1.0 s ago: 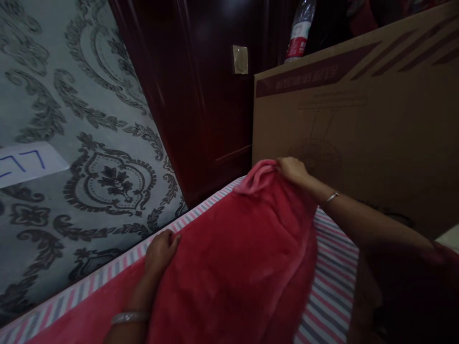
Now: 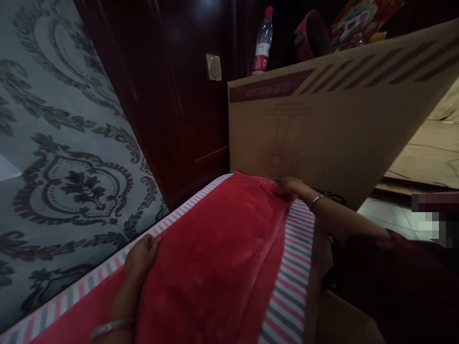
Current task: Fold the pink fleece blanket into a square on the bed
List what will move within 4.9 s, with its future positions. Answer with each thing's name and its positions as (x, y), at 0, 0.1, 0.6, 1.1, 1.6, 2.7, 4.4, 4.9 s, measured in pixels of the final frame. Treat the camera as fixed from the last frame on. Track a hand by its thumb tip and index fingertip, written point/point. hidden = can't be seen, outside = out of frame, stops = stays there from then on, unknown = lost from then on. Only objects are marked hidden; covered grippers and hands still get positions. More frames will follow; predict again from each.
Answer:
pink fleece blanket: (197, 277) (197, 278) (192, 288) (166, 299) (161, 320) (163, 313) outside outside
left hand: (159, 237)/(154, 248) (159, 236)/(155, 247) (160, 236)/(157, 246) (227, 270)/(224, 272) (248, 286)/(249, 284) (257, 291)/(258, 282) outside outside
right hand: (276, 189)/(279, 187) (280, 184)/(283, 184) (283, 183)/(279, 183) (292, 204)/(291, 197) (293, 197)/(286, 191) (296, 202)/(292, 196) (291, 205)/(292, 196) unknown

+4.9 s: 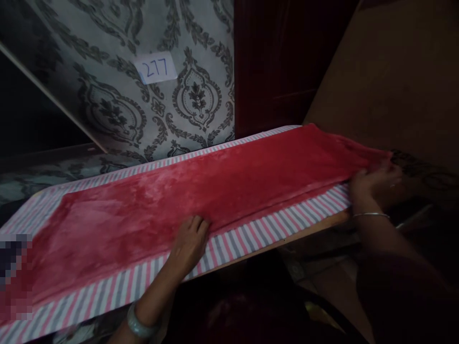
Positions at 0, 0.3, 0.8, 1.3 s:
pink fleece blanket: (201, 193) (199, 197) (199, 194) (218, 192)
left hand: (203, 229)/(210, 223) (232, 215)/(236, 214) (232, 217)/(237, 217) (201, 234)/(206, 231)

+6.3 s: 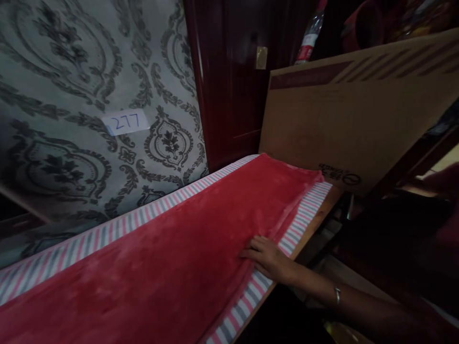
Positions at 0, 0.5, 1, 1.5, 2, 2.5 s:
pink fleece blanket: (179, 260) (189, 250) (194, 239) (209, 229) (220, 215) (221, 213)
right hand: (252, 257)/(240, 256) (252, 257)/(239, 254) (253, 250)/(240, 242) (286, 214)/(274, 204) (300, 182)/(303, 181) (315, 166)/(318, 163)

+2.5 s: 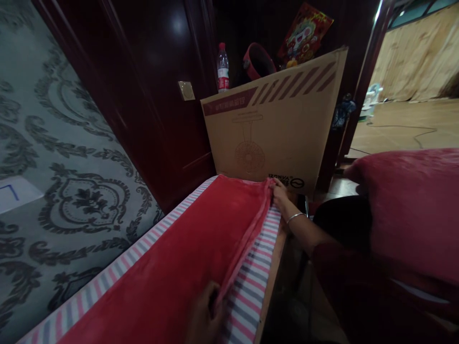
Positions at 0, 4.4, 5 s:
pink fleece blanket: (176, 282) (191, 266) (185, 275)
left hand: (223, 298)/(222, 297) (201, 295)/(203, 271) (203, 286)/(204, 268)
right hand: (267, 183)/(269, 178) (230, 195)/(230, 188) (262, 191)/(261, 187)

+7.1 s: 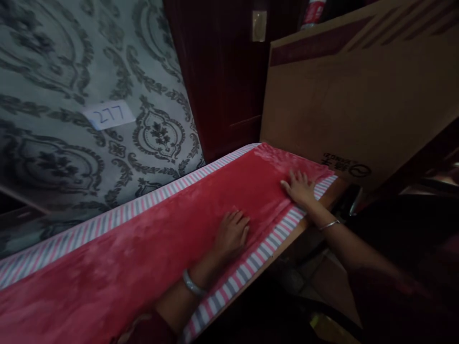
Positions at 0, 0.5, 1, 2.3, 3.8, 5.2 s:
left hand: (245, 226)/(249, 219) (205, 211)/(195, 201) (202, 214)/(193, 204) (202, 213)/(195, 204) (208, 217)/(211, 211) (206, 216)/(210, 212)
right hand: (278, 180)/(285, 172) (253, 194)/(252, 182) (215, 202)/(208, 192) unknown

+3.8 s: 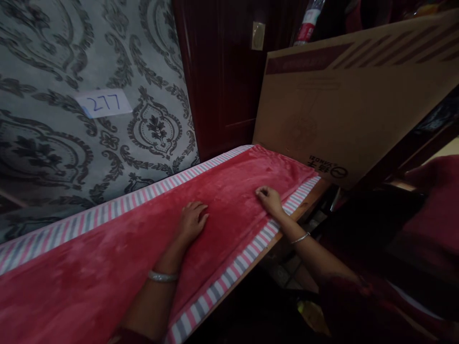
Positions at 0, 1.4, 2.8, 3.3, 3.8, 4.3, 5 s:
pink fleece blanket: (183, 234) (183, 234) (183, 234) (183, 234) (183, 234) (191, 223) (194, 220)
right hand: (257, 194)/(253, 194) (216, 203)/(213, 201) (235, 204)/(233, 208) (230, 201)/(224, 198) (272, 182)/(269, 175) (299, 175)/(303, 170) (300, 172)/(302, 168)

